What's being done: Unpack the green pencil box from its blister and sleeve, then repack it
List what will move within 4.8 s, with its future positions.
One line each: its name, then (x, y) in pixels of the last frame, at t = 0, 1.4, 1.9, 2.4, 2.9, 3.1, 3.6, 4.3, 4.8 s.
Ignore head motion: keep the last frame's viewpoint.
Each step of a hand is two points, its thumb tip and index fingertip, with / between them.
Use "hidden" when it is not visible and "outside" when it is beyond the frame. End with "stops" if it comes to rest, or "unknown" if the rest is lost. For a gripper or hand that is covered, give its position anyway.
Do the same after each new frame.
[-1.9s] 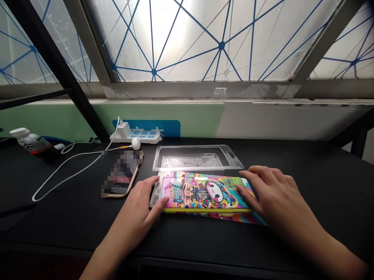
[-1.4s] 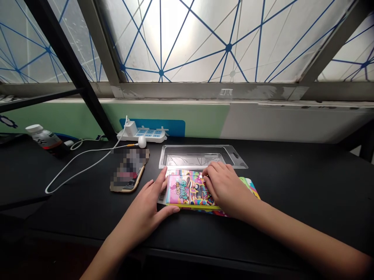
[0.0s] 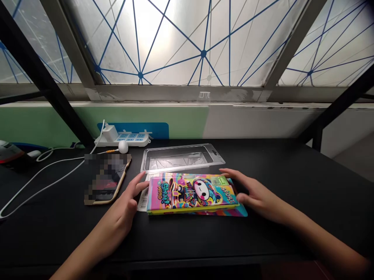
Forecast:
green pencil box with cartoon lids: (193, 194) (182, 158) (175, 155) (174, 156) (171, 164) (172, 164) (172, 164) (173, 166) (174, 168)
clear plastic blister tray: (182, 158) (182, 158) (177, 157) (177, 157) (172, 166) (173, 166) (174, 166) (175, 168) (177, 170)
printed cardboard backing card: (202, 213) (202, 213) (194, 205) (212, 211) (227, 176) (227, 178) (239, 173) (236, 174) (235, 178)
left hand: (138, 200)/(145, 172) (169, 171)/(165, 155) (167, 171)/(158, 158) (160, 161)/(160, 154) (165, 167)/(167, 157) (166, 167)/(168, 157) (166, 167)/(168, 158) (167, 174)/(170, 159) (170, 182)/(171, 160)
right hand: (230, 199)/(220, 172) (205, 162)/(202, 156) (191, 183)/(195, 177) (203, 174)/(208, 174) (214, 153)/(216, 157) (208, 158)/(213, 163) (219, 158)/(226, 161) (217, 155)/(223, 159) (214, 158)/(222, 162)

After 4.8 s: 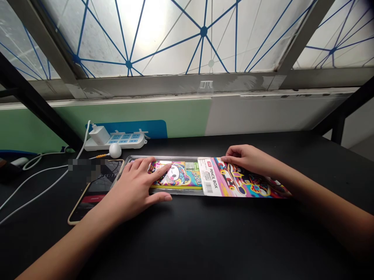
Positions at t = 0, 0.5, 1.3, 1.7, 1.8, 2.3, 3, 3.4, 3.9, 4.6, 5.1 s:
green pencil box with cartoon lids: (174, 174) (177, 186) hidden hidden hidden hidden (179, 171) (182, 173) (187, 170) hidden hidden
clear plastic blister tray: (176, 176) (182, 187) hidden hidden hidden hidden (180, 171) (183, 173) (189, 171) hidden hidden
printed cardboard backing card: (243, 178) (241, 188) (199, 186) (200, 184) (202, 184) (195, 187) (180, 188) (183, 190) (189, 173) (179, 167) (180, 167)
left hand: (169, 192)/(170, 165) (167, 186)/(174, 158) (122, 158)/(148, 147) (149, 173)/(146, 150) (150, 172)/(146, 150) (150, 164)/(147, 153) (150, 159)/(162, 167) (169, 185)/(166, 161) (169, 188)/(173, 158) (168, 186)/(174, 183) (169, 181)/(163, 157)
right hand: (220, 159)/(229, 163) (215, 165)/(222, 173) (171, 180)/(178, 170) (188, 173)/(190, 153) (204, 168)/(205, 154) (206, 170)/(215, 171) (208, 180)/(210, 184) (201, 191)/(207, 189) (211, 167)/(211, 149) (205, 179)/(198, 174) (200, 196)/(189, 166)

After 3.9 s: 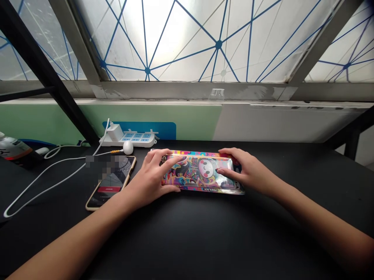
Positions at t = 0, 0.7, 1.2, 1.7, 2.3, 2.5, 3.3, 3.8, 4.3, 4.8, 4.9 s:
green pencil box with cartoon lids: (196, 171) hidden hidden hidden (168, 173) (172, 172) (180, 168) (177, 165) (178, 162) (183, 164) (184, 164)
clear plastic blister tray: (198, 172) hidden hidden hidden hidden (168, 160) (182, 168) (179, 166) (174, 165) (179, 166) (180, 166)
printed cardboard backing card: (198, 173) (188, 167) (188, 168) (207, 168) (219, 169) (223, 170) (236, 166) (251, 168) (255, 193) (192, 201) (191, 200)
left hand: (177, 186)/(184, 158) (178, 184)/(183, 182) (178, 180)/(172, 157) (178, 179)/(171, 158) (179, 181)/(174, 159) (180, 182)/(176, 160) (176, 179)/(170, 158) (166, 168)/(160, 158) (171, 169)/(163, 155) (171, 170)/(170, 157) (171, 170)/(171, 157)
right hand: (219, 170)/(219, 153) (212, 181)/(206, 176) (207, 197)/(197, 167) (224, 178)/(222, 171) (218, 186)/(214, 175) (210, 187)/(206, 167) (208, 181)/(198, 165) (228, 170)/(207, 162) (224, 194)/(198, 179) (159, 216)/(152, 201) (161, 217)/(156, 211)

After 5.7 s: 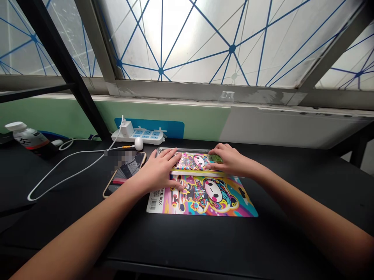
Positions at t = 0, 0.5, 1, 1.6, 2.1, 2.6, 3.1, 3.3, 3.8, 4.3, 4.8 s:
green pencil box with cartoon lids: (193, 162) (192, 161) (192, 160) (200, 190) (202, 196) (208, 198) (207, 200) (209, 201) (204, 194) (199, 193) (198, 192)
left hand: (184, 191)/(183, 156) (186, 187)/(184, 154) (179, 161)/(175, 142) (165, 193)/(172, 183) (167, 210)/(164, 176) (169, 216)/(163, 172) (165, 205)/(165, 184) (167, 208)/(168, 188) (168, 202)/(166, 183) (169, 208)/(163, 179) (171, 209)/(168, 182)
right hand: (206, 167)/(208, 157) (206, 171)/(210, 157) (206, 169)/(211, 155) (241, 198)/(228, 191) (226, 218)/(223, 190) (240, 171)/(241, 178) (241, 217)/(235, 188) (238, 209)/(233, 195) (233, 194)/(237, 178) (190, 183)/(192, 181) (195, 177)/(194, 178)

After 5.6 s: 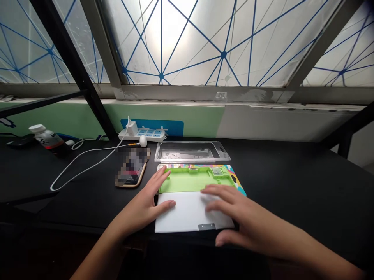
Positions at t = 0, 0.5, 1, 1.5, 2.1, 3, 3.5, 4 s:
green pencil box with cartoon lids: (196, 191) (197, 185) (197, 180) (196, 142) (193, 151) (188, 153) (187, 149) (188, 157)
clear plastic blister tray: (192, 152) (192, 152) (192, 152) (192, 152) (192, 152) (192, 145) (194, 143) (193, 151)
printed cardboard backing card: (202, 166) (202, 166) (202, 166) (202, 166) (202, 166) (199, 163) (212, 176) (238, 162)
left hand: (173, 199)/(171, 171) (156, 186)/(164, 166) (170, 191)/(162, 162) (180, 153)/(177, 133) (180, 159)/(176, 146) (183, 170)/(181, 151) (184, 168)/(179, 150) (184, 159)/(183, 158)
right hand: (217, 242)/(207, 211) (226, 196)/(219, 169) (223, 194)/(221, 167) (215, 155)/(216, 137) (209, 157)/(208, 145) (199, 196)/(191, 172) (200, 172)/(208, 172) (227, 154)/(238, 161)

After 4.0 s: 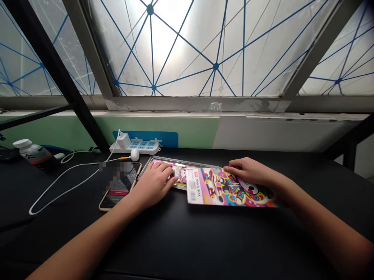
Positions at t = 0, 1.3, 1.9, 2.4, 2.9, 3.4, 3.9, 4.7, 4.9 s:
green pencil box with cartoon lids: (181, 174) (174, 180) (167, 177) (202, 184) (169, 184) (183, 175) (197, 166) (192, 179) (193, 182)
clear plastic blister tray: (182, 174) (179, 184) (172, 180) (202, 188) (158, 187) (178, 177) (196, 167) (192, 180) (194, 183)
printed cardboard backing card: (232, 187) (258, 188) (236, 192) (254, 189) (207, 187) (199, 191) (194, 184) (195, 194) (197, 201)
left hand: (176, 177)/(175, 175) (191, 186)/(186, 169) (198, 188)/(193, 171) (164, 154)/(168, 147) (152, 153)/(165, 147) (191, 182)/(188, 168) (187, 175)/(182, 168) (188, 191)/(186, 168) (189, 195)/(187, 168)
right hand: (223, 170)/(235, 177) (224, 166)/(235, 173) (211, 167)/(221, 177) (234, 176)/(237, 174) (192, 175)/(195, 169) (199, 176)/(202, 172) (206, 172)/(212, 170) (195, 199)/(194, 193) (198, 191)/(198, 174)

